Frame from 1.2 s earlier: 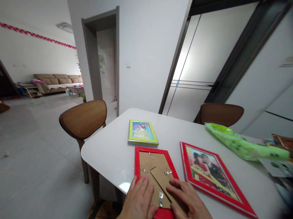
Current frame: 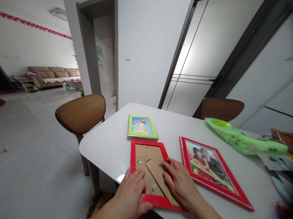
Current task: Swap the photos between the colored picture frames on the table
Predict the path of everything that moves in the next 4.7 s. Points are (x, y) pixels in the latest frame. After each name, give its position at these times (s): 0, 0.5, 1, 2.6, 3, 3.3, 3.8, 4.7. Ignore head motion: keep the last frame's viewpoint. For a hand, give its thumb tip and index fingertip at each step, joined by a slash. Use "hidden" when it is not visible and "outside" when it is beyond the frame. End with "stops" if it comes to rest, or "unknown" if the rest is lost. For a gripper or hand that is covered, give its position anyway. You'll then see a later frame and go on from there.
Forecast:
red picture frame: (152, 173) (151, 173) (151, 174) (193, 160) (218, 167) (214, 166) stops
brown backing board with stand: (152, 172) (151, 169) (150, 169) (189, 158) hidden hidden hidden hidden
green picture frame: (142, 127) (142, 127) (142, 127) (142, 127) (142, 127) (142, 127) (143, 136) (148, 175)
photo of woman in yellow dress with cream backing paper: (142, 127) (142, 127) (142, 127) (142, 127) (142, 127) (142, 127) (143, 135) hidden
left hand: (152, 211)/(146, 194) (149, 209)/(145, 194) (148, 209)/(145, 192) (197, 190)/(178, 159) (198, 176)/(193, 157) (187, 168)/(183, 152) (144, 151)/(148, 149) (131, 170)/(125, 151)
right hand: (165, 174)/(160, 166) (159, 199)/(149, 191) (143, 165)/(136, 162) (205, 170)/(192, 159) (234, 166)/(229, 160) (230, 164)/(231, 161) (167, 157)/(168, 150) (139, 201)/(128, 187)

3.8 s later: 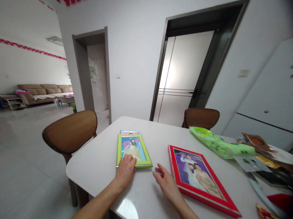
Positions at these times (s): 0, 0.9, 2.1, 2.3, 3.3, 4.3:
green picture frame: (133, 150) (135, 193) (133, 193) (133, 194) (133, 194) (135, 196)
left hand: (133, 167)/(137, 163) (119, 188)/(114, 168) (116, 192)/(115, 172) (115, 193)/(115, 172) (135, 205)/(140, 202) (118, 180)/(119, 166)
right hand: (154, 170)/(156, 163) outside/(114, 209) (136, 185)/(132, 181) (121, 189)/(119, 190) (144, 206)/(136, 187) (131, 163)/(130, 167)

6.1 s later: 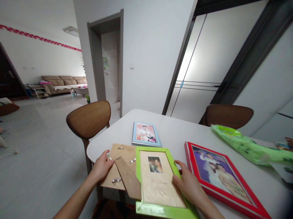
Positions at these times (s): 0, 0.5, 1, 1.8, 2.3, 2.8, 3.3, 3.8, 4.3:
photo of woman in yellow dress with cream backing paper: (159, 178) (161, 170) (130, 167) (132, 169) (150, 159) (162, 177) (159, 173) (157, 175) (156, 175)
left hand: (114, 159)/(112, 152) (179, 210)/(171, 169) (115, 176)/(117, 158) (132, 195)/(136, 171) (143, 163)/(146, 154) (147, 191)/(146, 171) (151, 200)/(150, 178) (152, 189)/(154, 173) (110, 192)/(117, 169)
right hand: (176, 175)/(175, 160) (174, 165)/(178, 151) (175, 170)/(175, 161) (140, 165)/(136, 161) (159, 160)/(155, 156) (169, 164)/(164, 159) (166, 159)/(163, 162) (164, 164)/(167, 164) (151, 163)/(151, 158)

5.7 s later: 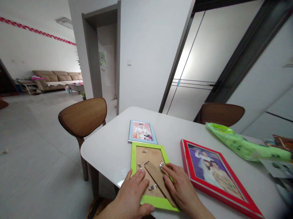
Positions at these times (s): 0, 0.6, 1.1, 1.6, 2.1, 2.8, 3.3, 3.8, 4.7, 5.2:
green picture frame: (152, 174) (153, 175) (152, 176) (152, 176) (151, 176) (150, 177) (164, 166) (204, 147) (219, 167) (217, 170)
brown backing board with stand: (152, 172) (152, 173) (151, 173) (151, 173) (150, 172) (150, 176) (169, 158) hidden hidden hidden
photo of woman in yellow dress with cream backing paper: hidden hidden hidden hidden hidden hidden hidden (206, 147) (219, 165) (217, 168)
light blue picture frame: (142, 132) (142, 132) (142, 132) (142, 132) (142, 132) (142, 132) (142, 132) (142, 132) (142, 132) (147, 160)
pink photo with cream backing paper: (142, 131) (142, 131) (142, 131) (142, 131) (142, 131) (142, 131) (142, 131) (142, 131) (142, 131) (147, 158)
left hand: (155, 214)/(151, 184) (151, 215)/(149, 190) (148, 215)/(146, 194) (146, 217)/(144, 194) (145, 218)/(143, 198) (146, 216)/(144, 194) (171, 193)/(166, 186) unknown
right hand: (165, 175)/(161, 167) (163, 180)/(160, 168) (160, 212)/(150, 191) (150, 185)/(144, 171) (143, 179)/(136, 172) (147, 146)/(147, 148) (180, 174)/(167, 173) (242, 167)/(235, 156) (241, 164)/(239, 158) (169, 167)/(168, 156)

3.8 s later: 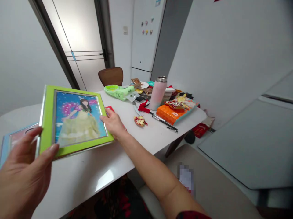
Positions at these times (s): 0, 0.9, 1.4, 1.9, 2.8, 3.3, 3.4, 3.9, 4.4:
green picture frame: (76, 120) (105, 123) (105, 126) stops
brown backing board with stand: hidden hidden hidden hidden outside outside outside outside (11, 214)
photo of woman in yellow dress with cream backing paper: (78, 119) (104, 122) (104, 125) stops
light blue picture frame: (16, 141) (16, 141) (31, 182) outside (28, 206) (30, 203) (30, 201) (30, 203) (40, 198)
pink photo with cream backing paper: (18, 140) (18, 140) (34, 178) hidden hidden hidden hidden hidden hidden
right hand: (100, 117)/(97, 112) (107, 114)/(108, 109) (61, 162)/(61, 151) (33, 176)/(39, 159) (44, 207)/(23, 209) outside (18, 218)/(16, 216) (21, 198)/(21, 195) (55, 169)/(51, 171)

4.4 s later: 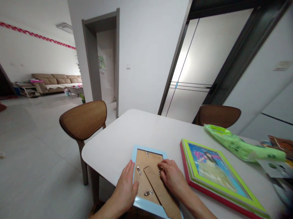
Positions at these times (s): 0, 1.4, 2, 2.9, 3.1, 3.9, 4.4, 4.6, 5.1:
brown backing board with stand: (152, 178) (135, 162) (115, 163) (106, 162) stops
light blue picture frame: (152, 180) (156, 185) (155, 178) (154, 175) stops
pink photo with cream backing paper: hidden (157, 167) (154, 175) (128, 163) (129, 166) (135, 149) (156, 172) (154, 171) (153, 171)
left hand: (134, 183)/(134, 163) (121, 158)/(120, 153) (103, 161)/(102, 152) (116, 172)/(117, 161) (115, 176)/(115, 167) (133, 164)/(136, 153) (141, 186)/(142, 169) (144, 193)/(145, 174) (146, 188)/(150, 180)
right hand: (162, 168)/(156, 166) (155, 167)/(153, 158) (172, 171)/(172, 157) (169, 168)/(170, 158) (168, 169)/(168, 160) (146, 155)/(145, 150) (166, 163)/(161, 155) (164, 163)/(160, 154) (160, 164)/(161, 161)

